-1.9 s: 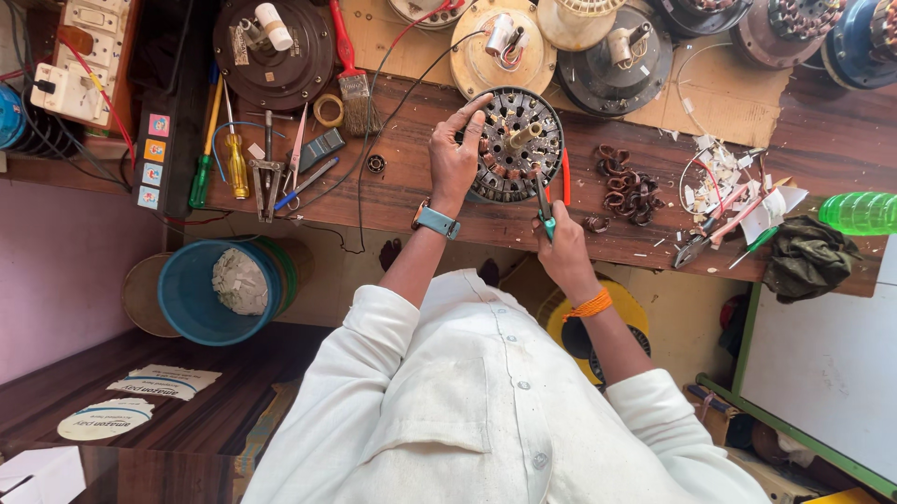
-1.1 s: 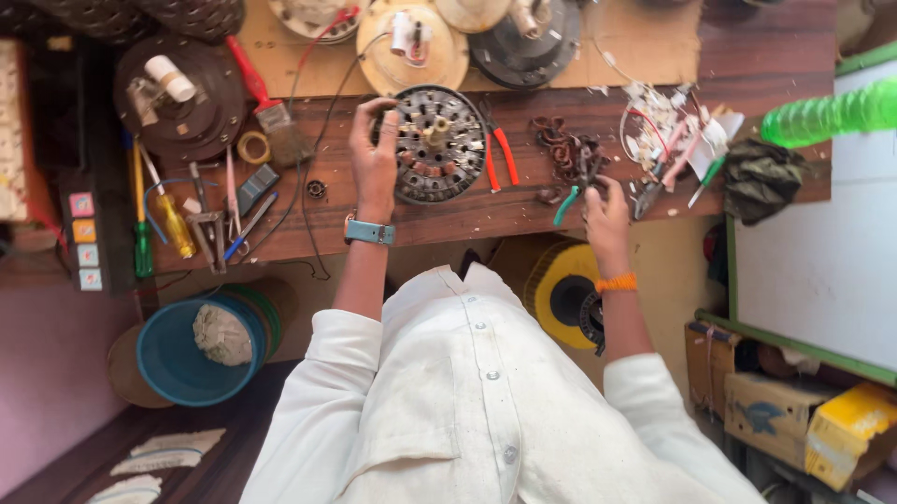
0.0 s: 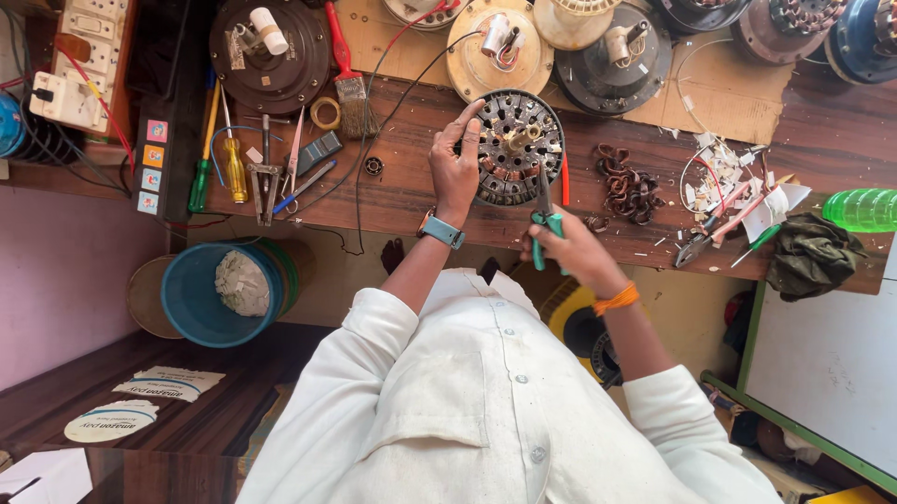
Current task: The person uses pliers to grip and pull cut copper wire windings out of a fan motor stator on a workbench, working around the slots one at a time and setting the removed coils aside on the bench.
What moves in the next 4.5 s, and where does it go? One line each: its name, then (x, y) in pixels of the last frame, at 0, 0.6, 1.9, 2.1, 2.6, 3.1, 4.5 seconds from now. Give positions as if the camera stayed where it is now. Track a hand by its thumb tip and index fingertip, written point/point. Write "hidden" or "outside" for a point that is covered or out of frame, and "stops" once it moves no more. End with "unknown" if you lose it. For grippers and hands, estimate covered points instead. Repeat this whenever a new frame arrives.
teal-handled pliers: (544, 217) (623, 226) (535, 212) (540, 223) (579, 212) (602, 224) (550, 210)
left hand: (477, 122)/(480, 102) (462, 121)/(459, 112) (471, 119)/(475, 101) (473, 117)/(477, 99) (461, 122)/(460, 107) (473, 108)/(480, 97) (483, 111)/(490, 95)
right hand: (533, 226)/(536, 221) (619, 217)/(625, 222) (532, 227)/(530, 198) (531, 235)/(522, 224) (562, 211)/(569, 212) (608, 239)/(617, 220) (544, 225)/(559, 215)

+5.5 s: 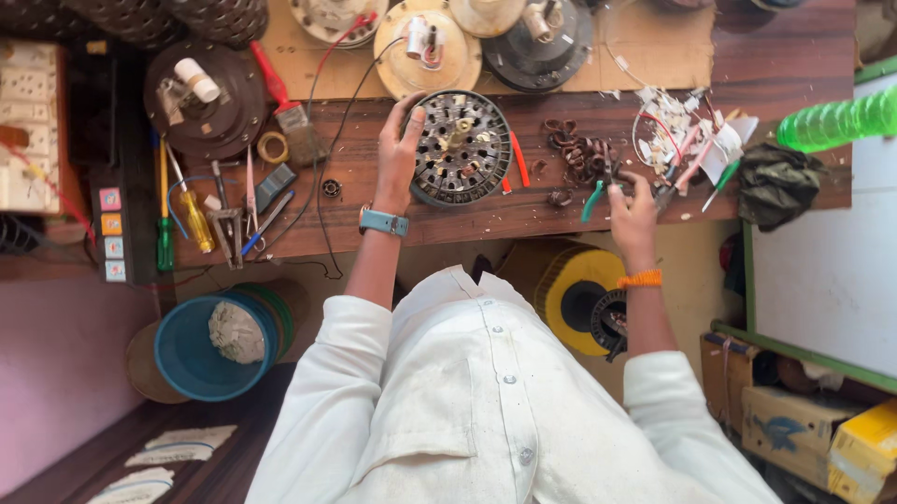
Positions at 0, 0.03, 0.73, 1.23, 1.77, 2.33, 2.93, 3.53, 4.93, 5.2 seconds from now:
teal-handled pliers: (604, 189) (601, 188) (507, 199) (508, 211) (500, 196) (598, 201) (626, 203) (620, 201) (632, 204) (632, 204)
left hand: (418, 111)/(421, 94) (419, 109)/(421, 90) (417, 120)/(425, 101) (424, 116)/(430, 98) (418, 116)/(422, 98) (401, 123)/(405, 104) (463, 133)/(451, 112) (407, 124)/(417, 117) (437, 118)/(433, 97) (352, 134)/(374, 130)
right hand: (610, 187)/(619, 174) (607, 188)/(614, 174) (509, 206)/(513, 181) (507, 219)/(498, 215) (495, 191)/(501, 177) (611, 188)/(618, 182) (640, 188)/(639, 187) (628, 197)/(621, 194) (584, 218)/(578, 216) (697, 203)/(691, 207)

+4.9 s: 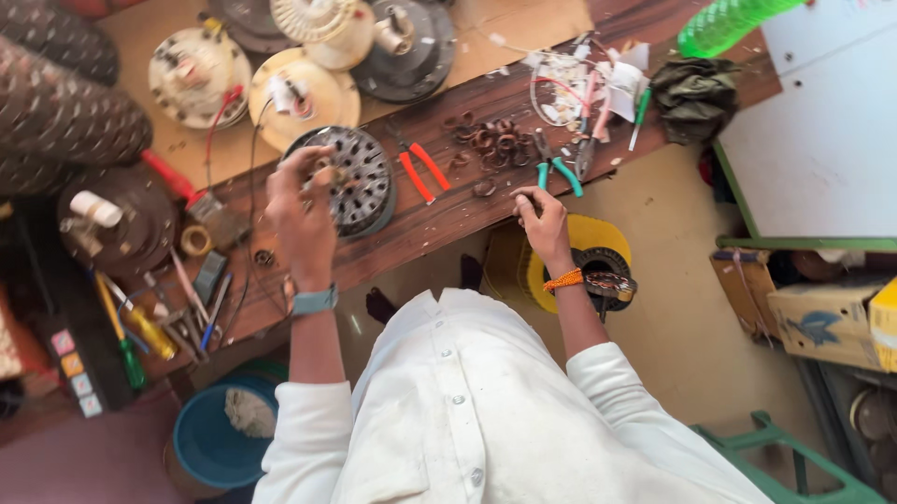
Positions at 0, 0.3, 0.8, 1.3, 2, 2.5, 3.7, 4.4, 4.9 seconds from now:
round slotted fan motor stator with shaft: (345, 176) (340, 177) (340, 177) (340, 177) (340, 177) (340, 177) (378, 183) stops
green-handled flat screwdriver: (639, 118) (639, 118) (648, 112) (580, 124) (422, 153) (426, 189) (409, 200) (411, 195) (411, 203)
left hand: (320, 165)/(311, 147) (245, 209)/(273, 195) (301, 248)/(315, 244) (304, 230)/(318, 227) (289, 243)/(306, 237) (292, 228)/(310, 224) (365, 153)/(356, 139) (351, 157)/(340, 149) (349, 158)/(324, 152)
right hand: (525, 196)/(520, 195) (630, 141)/(627, 147) (645, 87)/(677, 65) unknown

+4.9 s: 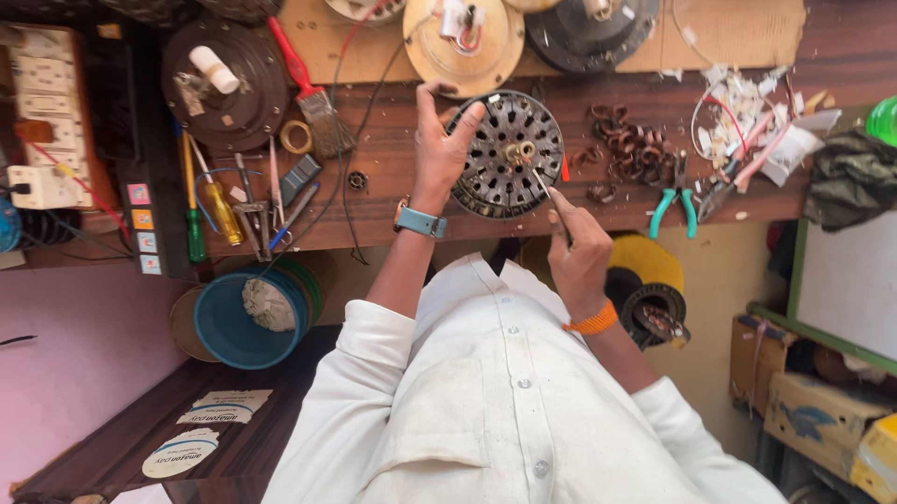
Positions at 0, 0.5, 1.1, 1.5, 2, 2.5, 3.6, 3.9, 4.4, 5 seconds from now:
round slotted fan motor stator with shaft: (509, 153) (506, 150) (496, 156) (498, 158) (504, 156) (494, 160) (502, 152) (500, 152) (501, 164) (497, 170)
green-handled flat screwdriver: (549, 195) (550, 188) (534, 181) (543, 179) (553, 174) (541, 199) (556, 166) (549, 156) (590, 177) (549, 166)
left hand: (480, 109)/(453, 89) (474, 107)/(446, 86) (450, 126)/(425, 116) (451, 125)/(428, 124) (457, 117)/(429, 107) (471, 103)/(450, 73) (461, 115)/(432, 94) (457, 117)/(425, 95) (463, 119)/(461, 107) (463, 124)/(472, 107)
right hand: (558, 211)/(556, 184) (553, 200)/(554, 184) (539, 199)/(541, 196) (548, 179)/(549, 183) (560, 181)/(560, 171) (538, 206)/(542, 193) (562, 177)/(556, 154) (555, 168)/(554, 149) (586, 176)/(586, 154) (553, 176)/(547, 161)

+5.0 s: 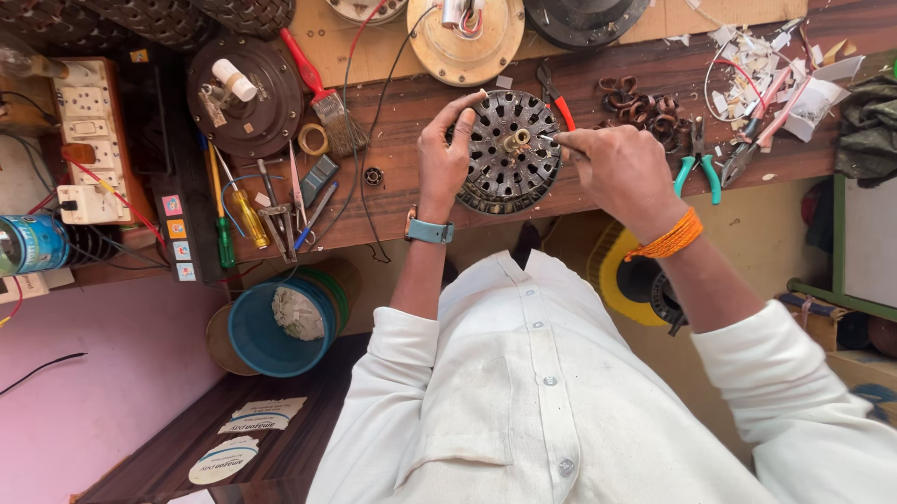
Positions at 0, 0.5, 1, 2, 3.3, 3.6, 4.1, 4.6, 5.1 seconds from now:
round slotted fan motor stator with shaft: (509, 147) (499, 140) (509, 142) (497, 159) (500, 151) (496, 147) (509, 122) (502, 120) (491, 127)
green-handled flat screwdriver: (561, 141) (560, 165) (567, 157) (548, 185) (555, 143) (549, 142) (558, 163) (543, 156) (540, 150)
left hand: (472, 110)/(479, 94) (480, 90)/(491, 80) (482, 96)/(491, 83) (505, 104)/(518, 99) (494, 96)/(501, 89) (489, 92)/(499, 85) (471, 84)/(467, 64) (450, 107)/(419, 83) (448, 142)/(420, 126)
right hand: (566, 151)/(559, 137) (562, 167)/(565, 132) (571, 161)/(565, 149) (567, 193)/(542, 176) (567, 152)/(556, 134) (556, 150)/(547, 126) (563, 167)/(556, 145) (550, 162)/(543, 146) (546, 152)/(542, 142)

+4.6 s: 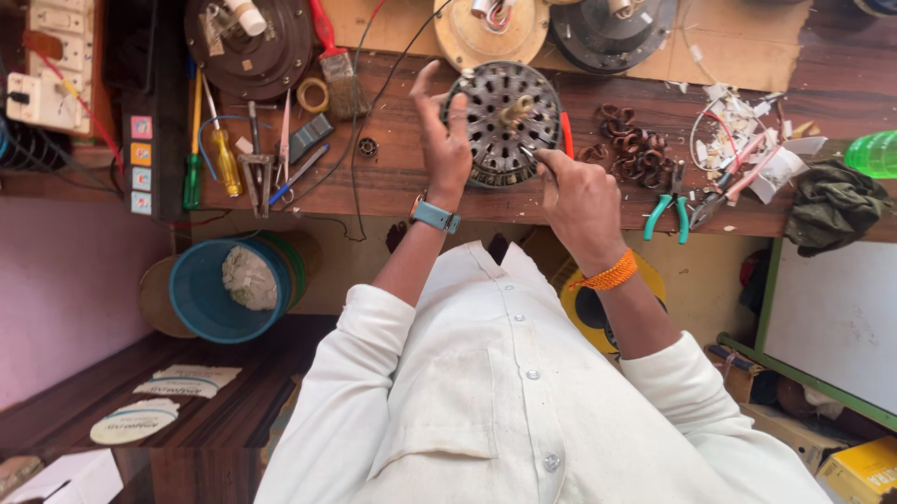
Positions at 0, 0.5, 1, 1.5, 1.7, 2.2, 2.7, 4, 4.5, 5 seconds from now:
round slotted fan motor stator with shaft: (506, 120) (495, 124) (500, 126) (496, 123) (497, 124) (495, 118) (490, 113) (495, 125) stops
green-handled flat screwdriver: (540, 162) (538, 157) (553, 151) (536, 154) (539, 149) (534, 133) (526, 127) (528, 134) (529, 136) (540, 130)
left hand: (459, 96)/(433, 65) (450, 130)/(425, 108) (454, 121)/(433, 101) (459, 93)/(432, 49) (447, 116)/(429, 87) (445, 123)/(429, 96) (447, 122)/(433, 96) (441, 100)/(450, 85) (445, 102)/(457, 84) (455, 86)/(470, 71)
right hand: (545, 169)/(541, 153) (543, 160)/(541, 149) (559, 160)/(548, 141) (543, 169)/(537, 141) (546, 168)/(542, 133) (539, 154)/(537, 125) (530, 145)/(529, 115) (535, 159)/(532, 125) (532, 151)/(531, 125) (544, 132)/(546, 138)

